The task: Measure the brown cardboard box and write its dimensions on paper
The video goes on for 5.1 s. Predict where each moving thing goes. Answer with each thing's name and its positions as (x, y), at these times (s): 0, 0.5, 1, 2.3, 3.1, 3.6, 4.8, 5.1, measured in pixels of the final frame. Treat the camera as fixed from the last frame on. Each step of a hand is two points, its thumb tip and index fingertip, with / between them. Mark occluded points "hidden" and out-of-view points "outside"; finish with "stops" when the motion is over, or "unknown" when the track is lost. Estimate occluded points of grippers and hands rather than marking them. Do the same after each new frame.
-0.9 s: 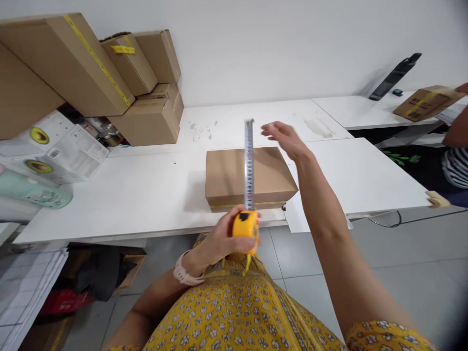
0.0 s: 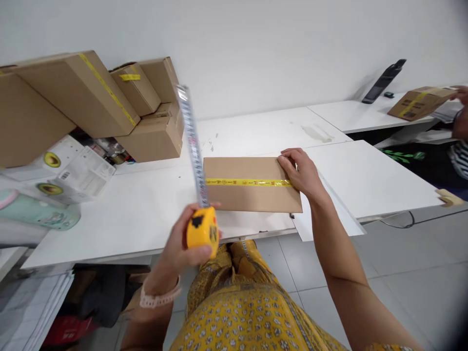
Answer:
yellow tape measure: (203, 232) (244, 262) (244, 275) (202, 292) (227, 275) (177, 259) (167, 208) (165, 210)
brown cardboard box with yellow tape: (252, 184) (249, 189) (244, 189) (240, 197) (238, 169) stops
white sheet of paper: (335, 210) (335, 210) (335, 210) (335, 210) (335, 210) (335, 210) (308, 201) (327, 191)
black and clear pen: hidden hidden hidden hidden (292, 195) (292, 195) (349, 205) (375, 200)
left hand: (216, 240)/(210, 209) (256, 286)/(252, 253) (257, 294)/(251, 258) (204, 331)/(210, 257) (226, 306)/(238, 246) (189, 270)/(164, 220) (175, 209)/(162, 198) (189, 201)/(184, 185)
right hand: (279, 157)/(278, 160) (280, 163)/(266, 162) (272, 168)/(256, 155) (254, 187)/(259, 168) (294, 202)/(296, 191) (295, 207)/(291, 207) (336, 204)/(341, 204) (362, 199)/(367, 201)

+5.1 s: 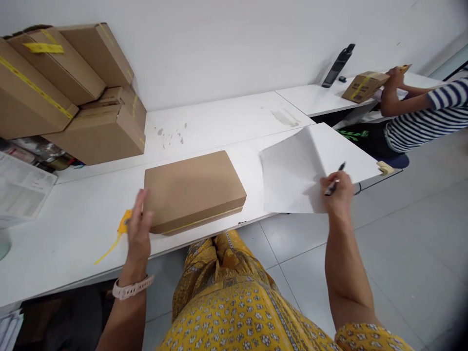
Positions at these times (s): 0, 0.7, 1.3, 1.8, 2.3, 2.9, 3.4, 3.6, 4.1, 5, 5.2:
white sheet of paper: (295, 175) (210, 231) (212, 219) (212, 208) (212, 206) (212, 209) (211, 210) (211, 210) (215, 213) stops
black and clear pen: (335, 179) (273, 213) (243, 146) (233, 133) (238, 134) (235, 135) stops
left hand: (152, 210)/(144, 192) (227, 217)/(223, 178) (246, 211)/(241, 177) (244, 207)/(235, 169) (245, 207)/(235, 168) (245, 208)/(233, 168) (245, 207)/(233, 167) (245, 207)/(234, 167) (248, 203)/(235, 168) stops
right hand: (325, 179)/(329, 181) (256, 214)/(268, 217) (224, 132)/(224, 143) (215, 145)/(221, 150) (215, 145)/(221, 149) (216, 149)/(218, 149) (217, 149)/(218, 151) (214, 147)/(220, 151) (219, 148)/(225, 152) stops

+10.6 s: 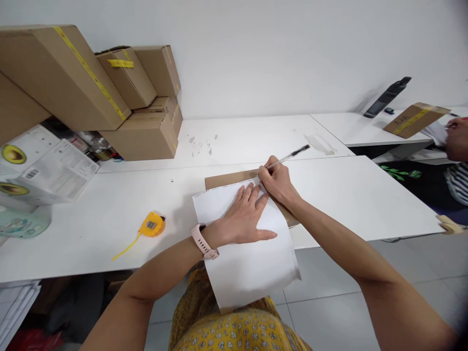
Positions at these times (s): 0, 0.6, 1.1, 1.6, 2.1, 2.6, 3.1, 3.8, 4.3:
yellow tape measure: (153, 224) (153, 224) (153, 224) (162, 239) (176, 261) (239, 312) (171, 234) (187, 210) (191, 209)
white sheet of paper: (247, 246) (268, 308) (357, 236) (334, 235) stops
black and clear pen: (284, 160) (321, 280) (384, 254) (315, 225) (315, 231) stops
left hand: (279, 236)/(267, 196) (280, 229)/(271, 190) (173, 224)/(162, 205) unknown
right hand: (261, 166)/(267, 170) (300, 249)/(315, 260) (370, 234)/(378, 239) (329, 220)/(320, 208) (325, 269)/(318, 262) (253, 290)/(260, 297) (319, 183)/(324, 196) (285, 178)/(288, 189) (283, 180)/(286, 192)

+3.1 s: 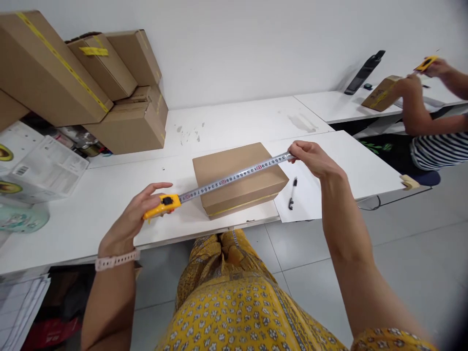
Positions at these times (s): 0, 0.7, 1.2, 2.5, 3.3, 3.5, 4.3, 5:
yellow tape measure: (164, 205) (176, 185) (180, 183) (249, 240) (253, 241) (249, 240) (227, 244) (164, 217)
brown cardboard box with yellow tape: (239, 180) (239, 180) (239, 180) (239, 180) (239, 180) (239, 180) (239, 180) (226, 192)
left hand: (165, 197)/(172, 187) (180, 172)/(186, 172) (183, 171)/(191, 171) (252, 233)/(249, 225) (256, 231)/(252, 226) (253, 231)/(250, 226) (235, 246)/(233, 223) (164, 219)/(165, 198)
right hand: (287, 148)/(294, 160) (262, 150)/(267, 162) (260, 151)/(266, 164) (206, 154)/(221, 156) (207, 155)/(220, 157) (208, 155)/(221, 156) (248, 132)/(250, 144) (259, 161)/(260, 161)

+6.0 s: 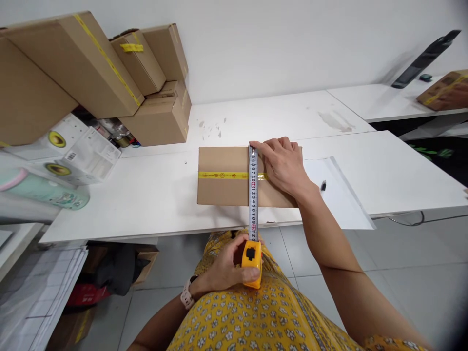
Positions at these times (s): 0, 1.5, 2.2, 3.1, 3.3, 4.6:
yellow tape measure: hidden (246, 257) (166, 209) (172, 204) stops
brown cardboard box with yellow tape: (249, 176) (232, 181) (232, 181) (236, 174) (239, 170) (279, 152)
white sheet of paper: (336, 195) (336, 195) (336, 195) (325, 186) (323, 187) (295, 203)
black and clear pen: (323, 186) (323, 186) (323, 188) (357, 194) (353, 198) (387, 194)
right hand: (265, 156)/(249, 143) (294, 216)/(289, 208) (306, 193)/(312, 186) (343, 196)/(349, 200) (345, 201)/(347, 203) (374, 175)/(372, 163)

